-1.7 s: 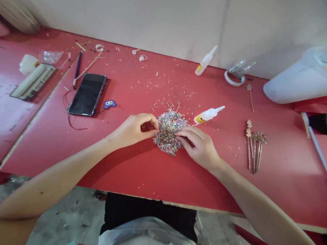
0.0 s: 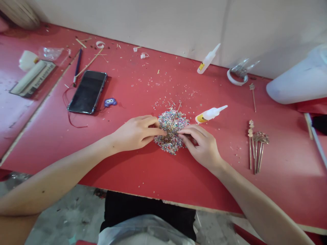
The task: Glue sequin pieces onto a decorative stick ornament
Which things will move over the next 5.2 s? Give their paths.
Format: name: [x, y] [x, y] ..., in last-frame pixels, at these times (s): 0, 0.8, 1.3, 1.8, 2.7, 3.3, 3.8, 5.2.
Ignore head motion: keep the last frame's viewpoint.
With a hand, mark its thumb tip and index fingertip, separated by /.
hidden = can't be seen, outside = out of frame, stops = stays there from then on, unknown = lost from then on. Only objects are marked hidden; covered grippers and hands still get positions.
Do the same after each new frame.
left hand: [155, 132]/[166, 135] [158, 137]/[167, 142] stops

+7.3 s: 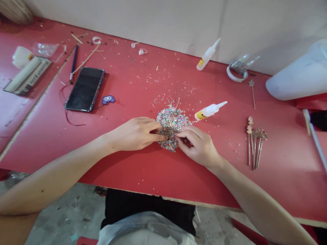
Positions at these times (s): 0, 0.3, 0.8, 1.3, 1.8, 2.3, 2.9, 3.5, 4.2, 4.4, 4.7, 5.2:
white glue bottle with yellow label: [209, 111] [209, 111] [209, 111] [209, 111] [209, 111] [209, 111] [209, 111] [209, 111] [209, 123] [205, 123] [207, 124] [197, 125]
metal tweezers: [174, 135] [174, 135] [175, 135] [175, 135] [175, 135] [178, 131] [186, 124] [192, 129] [192, 129] hidden hidden hidden
left hand: [157, 136]/[166, 139] [157, 136]/[166, 139] [157, 136]/[166, 139] [157, 136]/[166, 139] [157, 136]/[166, 139] [156, 128]/[156, 128] [156, 132]/[164, 137] [156, 135]/[164, 137] [157, 136]/[166, 139] stops
right hand: [179, 138]/[176, 139] [179, 138]/[176, 138] [179, 138]/[177, 138] [179, 138]/[177, 139] [179, 138]/[177, 139] [182, 135]/[180, 134] [188, 127]/[188, 127] [203, 117]/[218, 104] [211, 126]/[208, 119] [213, 120]/[201, 119] [217, 116]/[203, 121] [189, 125]/[191, 122]

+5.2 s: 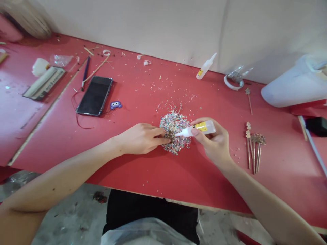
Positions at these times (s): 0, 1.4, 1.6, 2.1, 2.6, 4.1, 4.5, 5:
white glue bottle with yellow label: [198, 129] [187, 128] stops
right hand: [191, 129]/[193, 126] [181, 127]/[183, 126] stops

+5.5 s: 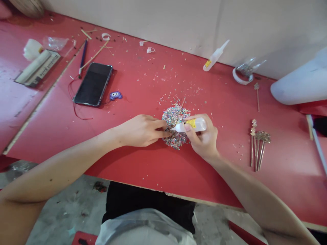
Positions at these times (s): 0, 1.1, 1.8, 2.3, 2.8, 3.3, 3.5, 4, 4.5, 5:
white glue bottle with yellow label: [191, 125] [191, 125] [191, 125] [191, 126] [192, 126] [213, 116] [214, 103] [212, 105] [214, 108] [214, 108]
left hand: [162, 134]/[171, 135] [161, 134]/[170, 136] [161, 134]/[170, 136] [161, 134]/[170, 135] [161, 134]/[170, 135] [161, 135]/[169, 135] [161, 134]/[169, 135] [160, 126]/[161, 128] [163, 124]/[161, 123] [163, 124]/[162, 122]
right hand: [183, 124]/[186, 122] [184, 124]/[187, 122] [184, 125]/[187, 122] [183, 126]/[186, 122] [183, 125]/[187, 122] [209, 116]/[212, 109] [206, 110]/[220, 101] [201, 109]/[212, 103] [242, 113]/[271, 102] [196, 128]/[196, 127]

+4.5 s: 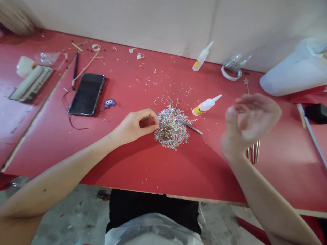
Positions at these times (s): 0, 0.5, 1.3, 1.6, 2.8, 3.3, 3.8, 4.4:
metal tweezers: [193, 127] [188, 125] [175, 136] [175, 136] [173, 137] [175, 138] [177, 134] [177, 136]
left hand: [158, 126]/[156, 126] [158, 127]/[156, 124] [158, 134]/[159, 131] [159, 135]/[159, 131] [164, 136]/[164, 132] [164, 135]/[164, 132] [163, 141]/[166, 137] [165, 142]/[167, 138]
right hand: [230, 110]/[254, 98] [190, 127]/[191, 127] [177, 138]/[177, 138] [178, 138]/[177, 139] [177, 140]/[178, 142] [178, 139]/[180, 142] [179, 136]/[181, 140] [179, 136]/[181, 141]

